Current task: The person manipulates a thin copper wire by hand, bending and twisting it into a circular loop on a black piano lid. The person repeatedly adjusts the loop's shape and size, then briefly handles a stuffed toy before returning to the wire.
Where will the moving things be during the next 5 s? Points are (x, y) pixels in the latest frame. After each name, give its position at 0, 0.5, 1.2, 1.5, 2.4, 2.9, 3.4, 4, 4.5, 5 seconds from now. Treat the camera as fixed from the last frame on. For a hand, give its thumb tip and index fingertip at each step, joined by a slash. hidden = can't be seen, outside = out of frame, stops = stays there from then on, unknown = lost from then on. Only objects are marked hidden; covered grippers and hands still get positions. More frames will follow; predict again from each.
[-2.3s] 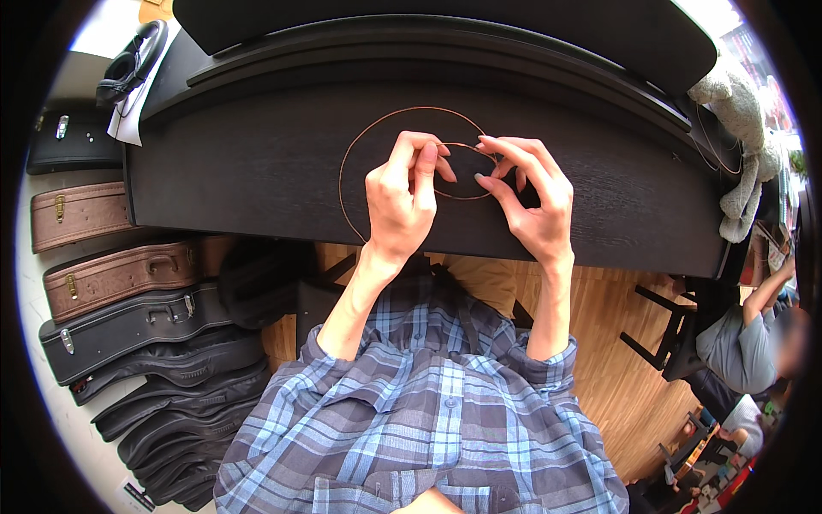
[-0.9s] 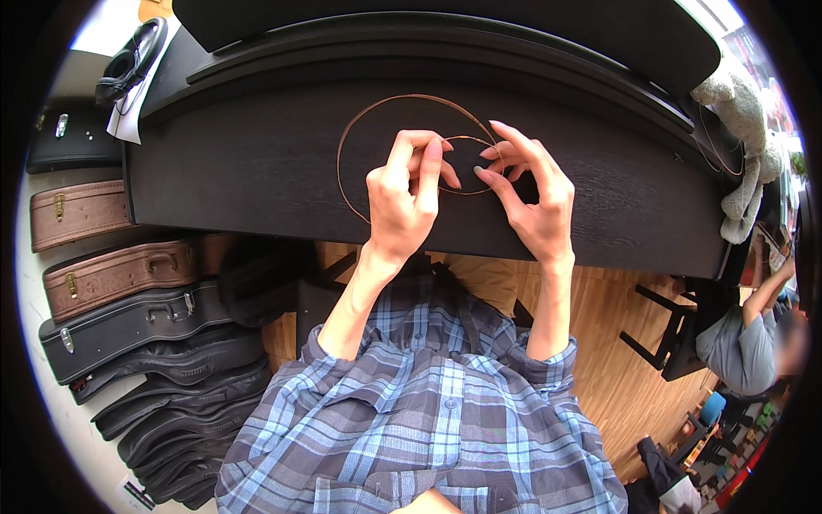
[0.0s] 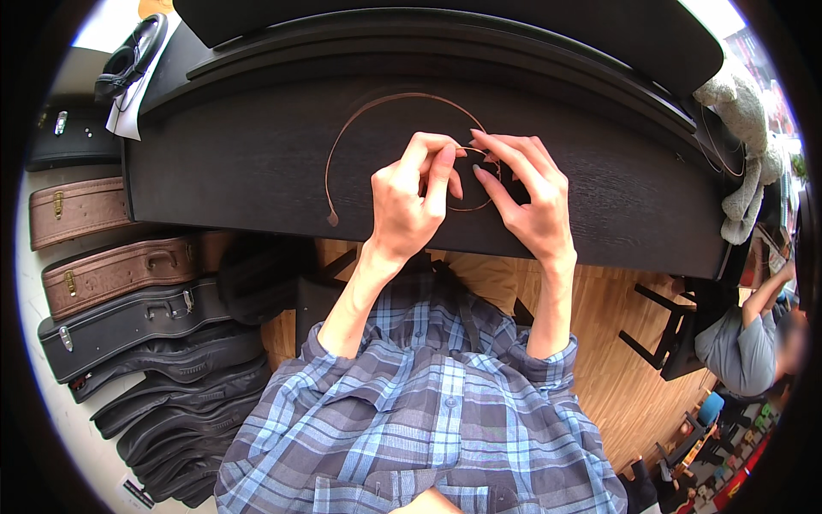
thin copper wire: (473, 149) (459, 148) (460, 159) (462, 151) (481, 158) (485, 158) (484, 164) (480, 168) (512, 169) (501, 169)
left hand: (449, 146)/(454, 148) (446, 143)/(447, 143) (442, 144)/(435, 130) (447, 141)/(444, 131) (466, 155)/(465, 159) (454, 150)/(449, 145) (472, 190)/(465, 170) (471, 165)/(466, 161) (468, 154)/(465, 151) (471, 154)/(466, 148)
right hand: (483, 171)/(479, 129) (471, 183)/(465, 142) (471, 189)/(461, 157) (482, 173)/(475, 156) (486, 168)/(492, 161) (511, 156)/(524, 156) (499, 162)/(501, 155) (489, 171)/(494, 164) (534, 143)/(549, 133) (507, 158)/(511, 149)

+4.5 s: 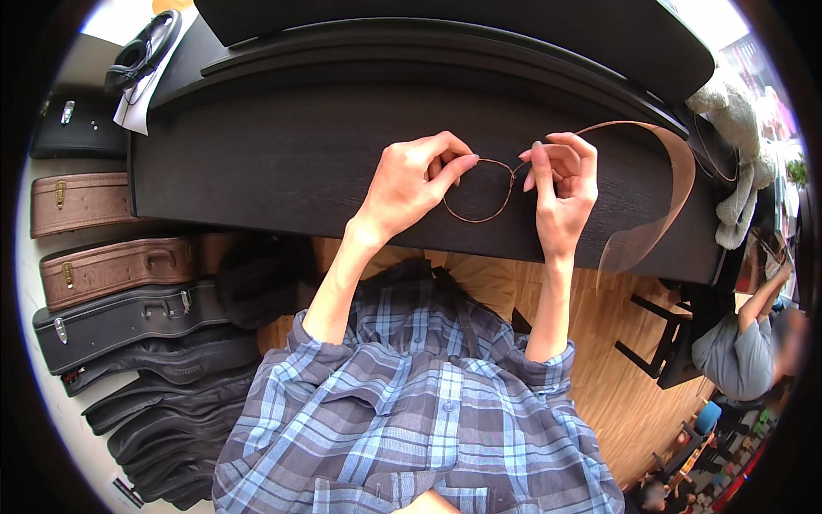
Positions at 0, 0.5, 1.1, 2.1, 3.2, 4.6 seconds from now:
thin copper wire: (511, 175) (501, 175) (512, 175) (483, 158) (486, 154) (476, 154)
right hand: (533, 150)/(547, 140) (507, 164)/(511, 155) (540, 151)/(565, 137) (504, 165)/(497, 154) (521, 158)/(507, 147) (490, 174)/(485, 146)

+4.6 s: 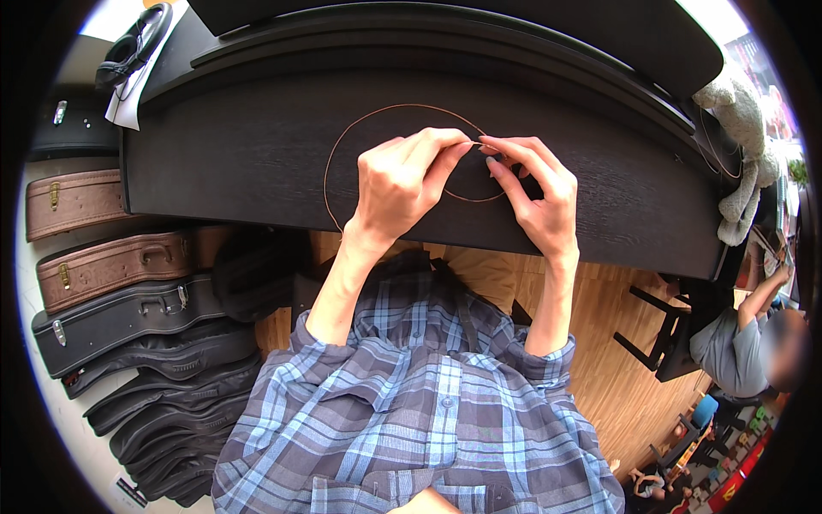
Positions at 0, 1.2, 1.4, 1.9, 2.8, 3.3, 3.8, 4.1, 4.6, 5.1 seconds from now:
thin copper wire: (477, 144) (473, 144) (478, 147) (521, 167) (501, 187) (498, 180) (491, 194) (503, 194) (496, 204) (501, 194)
left hand: (462, 143)/(459, 138) (464, 146)/(461, 146) (467, 145)/(462, 144) (447, 130)/(444, 132) (477, 176)/(473, 165) (470, 162)/(461, 160) (476, 171)/(464, 163) (475, 174)/(465, 156) (478, 183)/(471, 169) (477, 181)/(471, 173)
right hand: (491, 164)/(486, 135) (488, 163)/(485, 149) (488, 169)/(496, 161) (570, 146)/(562, 145) (518, 149)/(533, 132) (566, 142)/(572, 117) (524, 148)/(517, 131) (541, 138)/(543, 117) (514, 150)/(519, 136) (503, 154)/(495, 134)

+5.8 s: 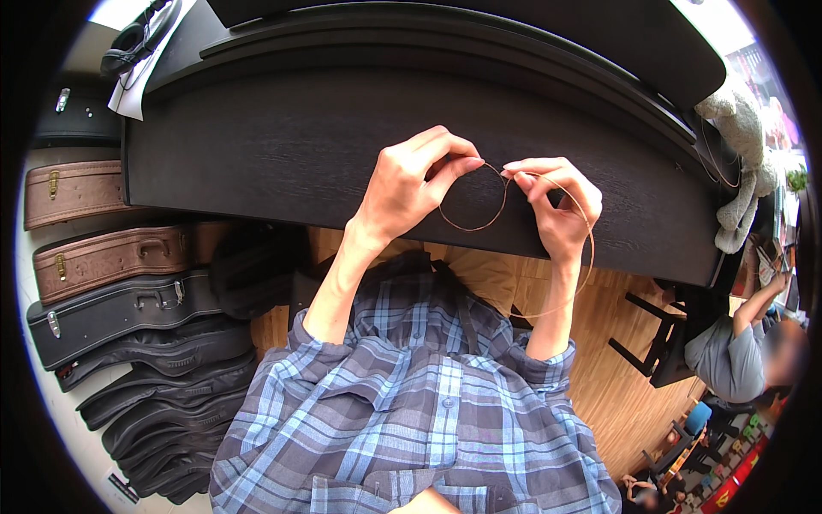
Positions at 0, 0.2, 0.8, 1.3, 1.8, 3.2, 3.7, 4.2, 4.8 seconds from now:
thin copper wire: (505, 184) (505, 177) (493, 145) (486, 144) (488, 162) (500, 170) (501, 131) (496, 125) (486, 127)
left hand: (474, 163)/(470, 156) (475, 164)/(471, 156) (467, 153)/(463, 145) (472, 156)/(470, 152) (472, 160)/(468, 159) (467, 156)/(462, 153) (464, 167)/(463, 160) (458, 153)/(452, 148) (419, 131)/(412, 132)
right hand: (519, 173)/(531, 178) (504, 181)/(507, 160) (488, 185)/(487, 144) (491, 177)/(481, 146) (500, 172)/(502, 163) (615, 193)/(587, 192) (577, 186)/(579, 185) (524, 180)/(531, 183) (624, 179)/(640, 161)

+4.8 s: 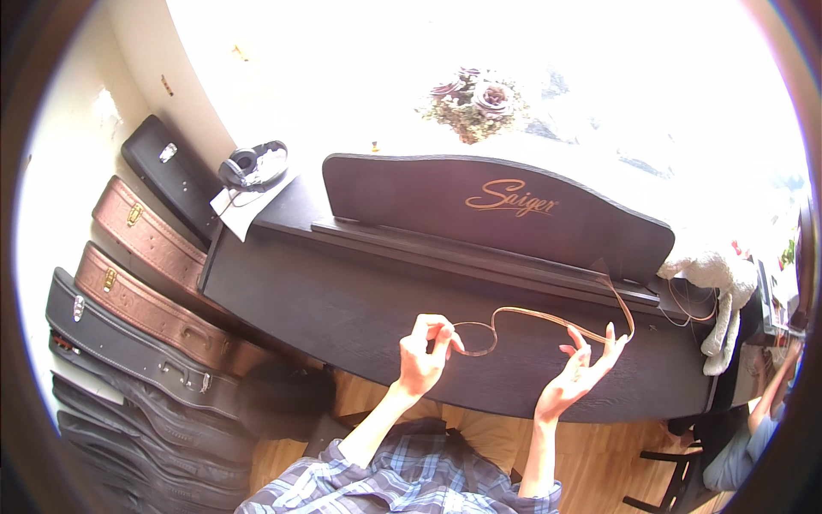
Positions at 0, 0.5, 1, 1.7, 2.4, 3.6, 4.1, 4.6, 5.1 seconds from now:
thin copper wire: (495, 326) (506, 334) (503, 342) (488, 345) (501, 345) (505, 342) (496, 342) (505, 337) (494, 338)
left hand: (450, 327)/(446, 327) (470, 340)/(466, 338) (473, 342)/(470, 339) (477, 345)/(485, 340) (471, 334)/(475, 332) (454, 321)/(460, 323) (448, 316)/(454, 318) (458, 325)/(457, 322) (473, 336)/(471, 330)
right hand: (592, 351)/(608, 334) (487, 367)/(493, 341) (502, 355)/(512, 326) (498, 361)/(497, 346) (522, 352)/(532, 353) (612, 368)/(590, 389) (617, 371)/(594, 380) (503, 368)/(525, 348) (496, 359)/(505, 340)

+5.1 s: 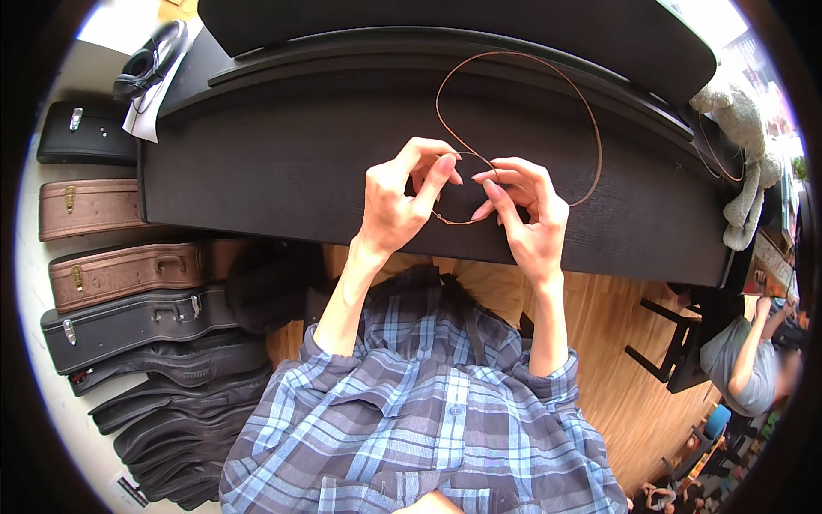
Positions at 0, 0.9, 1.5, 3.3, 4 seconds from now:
thin copper wire: (480, 158) (473, 164) (468, 165) (458, 161) (449, 125)
left hand: (450, 158)/(446, 150) (449, 159)/(452, 164) (451, 162)/(453, 167) (379, 140)/(395, 146) (391, 137)/(400, 137)
right hand: (487, 188)/(496, 160) (487, 187)/(489, 166) (485, 186)/(480, 164) (617, 203)/(598, 202) (508, 183)/(525, 157)

